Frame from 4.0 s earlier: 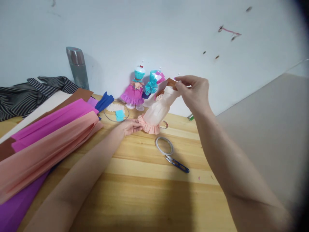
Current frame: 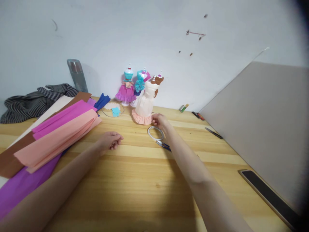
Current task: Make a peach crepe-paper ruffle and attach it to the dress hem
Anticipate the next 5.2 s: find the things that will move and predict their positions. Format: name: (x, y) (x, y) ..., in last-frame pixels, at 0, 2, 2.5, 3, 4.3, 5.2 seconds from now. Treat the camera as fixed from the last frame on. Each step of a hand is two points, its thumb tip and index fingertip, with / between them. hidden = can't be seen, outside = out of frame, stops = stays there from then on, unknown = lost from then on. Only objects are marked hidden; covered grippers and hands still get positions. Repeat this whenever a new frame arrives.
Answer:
left hand: (123, 136)/(122, 140) (134, 110)/(135, 111) unknown
right hand: (151, 113)/(150, 114) (148, 116)/(148, 116) (149, 116)/(151, 119) (149, 118)/(150, 118) (151, 122)/(150, 120) (149, 141)/(144, 139)

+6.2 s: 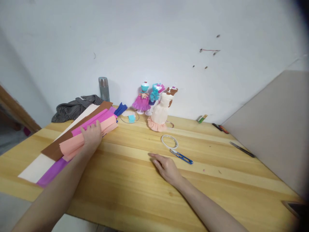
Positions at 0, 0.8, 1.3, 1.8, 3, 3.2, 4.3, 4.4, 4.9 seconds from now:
folded peach crepe paper: (85, 140) (117, 149) (111, 146) (130, 163) (121, 161) (123, 164) (126, 170) (126, 170) (102, 132)
magenta crepe paper sheet: (95, 119) (119, 136) (125, 130) (142, 164) (144, 158) (145, 159) (156, 170) (156, 169) (160, 170)
left hand: (102, 130)/(98, 121) (123, 147)/(127, 142) (122, 145)/(121, 135) (143, 158)/(147, 158) (129, 143)/(136, 151) (131, 142)/(138, 151) (136, 155)/(141, 157) (136, 154)/(140, 156) (115, 122)/(112, 122)
right hand: (155, 160)/(149, 156) (154, 161)/(149, 157) (154, 161)/(149, 157) (154, 161)/(149, 157) (152, 141)/(152, 139) (152, 141)/(151, 139) (153, 146)/(148, 146) (154, 145)/(150, 144) (153, 142)/(151, 139)

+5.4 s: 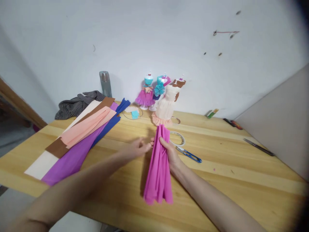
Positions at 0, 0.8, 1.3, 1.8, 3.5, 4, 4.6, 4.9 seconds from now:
magenta crepe paper sheet: (159, 166) (140, 161) (138, 157) (134, 154) (143, 169) (138, 162) (132, 146) (130, 146)
left hand: (153, 145)/(150, 138) (146, 143)/(147, 144) (140, 141)/(140, 136) (135, 142)/(134, 137) unknown
right hand: (158, 137)/(153, 139) (157, 141)/(156, 136) (154, 141)/(155, 135) (156, 145)/(155, 138) (169, 157)/(168, 153) (161, 144)/(163, 146) (158, 153)/(162, 154) (152, 154)/(151, 150)

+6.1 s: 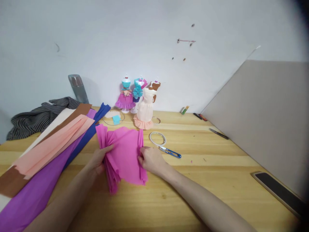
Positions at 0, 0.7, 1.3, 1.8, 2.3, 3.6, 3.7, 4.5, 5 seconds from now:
magenta crepe paper sheet: (123, 155) (119, 163) (116, 172) (113, 168) (113, 168) (116, 169) (114, 168) (115, 174) (117, 176)
blue thread snips: (171, 153) (167, 150) (169, 156) (169, 155) (172, 156) (153, 190) (142, 191) (167, 170) (162, 164)
white tape roll: (157, 139) (157, 139) (157, 139) (157, 139) (159, 143) (163, 145) stops
left hand: (116, 146)/(116, 143) (105, 158)/(103, 155) (101, 162)/(103, 158) (140, 152)/(147, 152) (160, 149)/(159, 150) (134, 136)/(133, 139) (122, 134)/(119, 137) (102, 154)/(98, 158) (93, 161)/(74, 148)
right hand: (140, 156)/(143, 157) (169, 154)/(167, 150) (173, 160)/(168, 157) (173, 160)/(165, 154) (179, 161)/(172, 159) (152, 193)/(145, 181) (138, 197)/(137, 184) (162, 175)/(168, 178) (155, 166)/(159, 168)

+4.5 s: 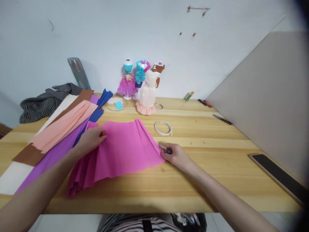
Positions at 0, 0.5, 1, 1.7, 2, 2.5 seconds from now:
magenta crepe paper sheet: (118, 151) (120, 154) (133, 146) (109, 154) (116, 149) (122, 142)
blue thread snips: (166, 150) (162, 145) (164, 141) (165, 171) (151, 156) (163, 152)
left hand: (106, 135)/(103, 139) (98, 141)/(80, 130) (118, 141)/(118, 132) (100, 130)/(106, 128) (115, 124)/(122, 124) (118, 156)/(115, 161)
right hand: (162, 153)/(167, 155) (156, 146)/(159, 148) (157, 141)/(163, 145) (162, 180)/(165, 180) (145, 162)/(141, 165) (155, 155)/(152, 157)

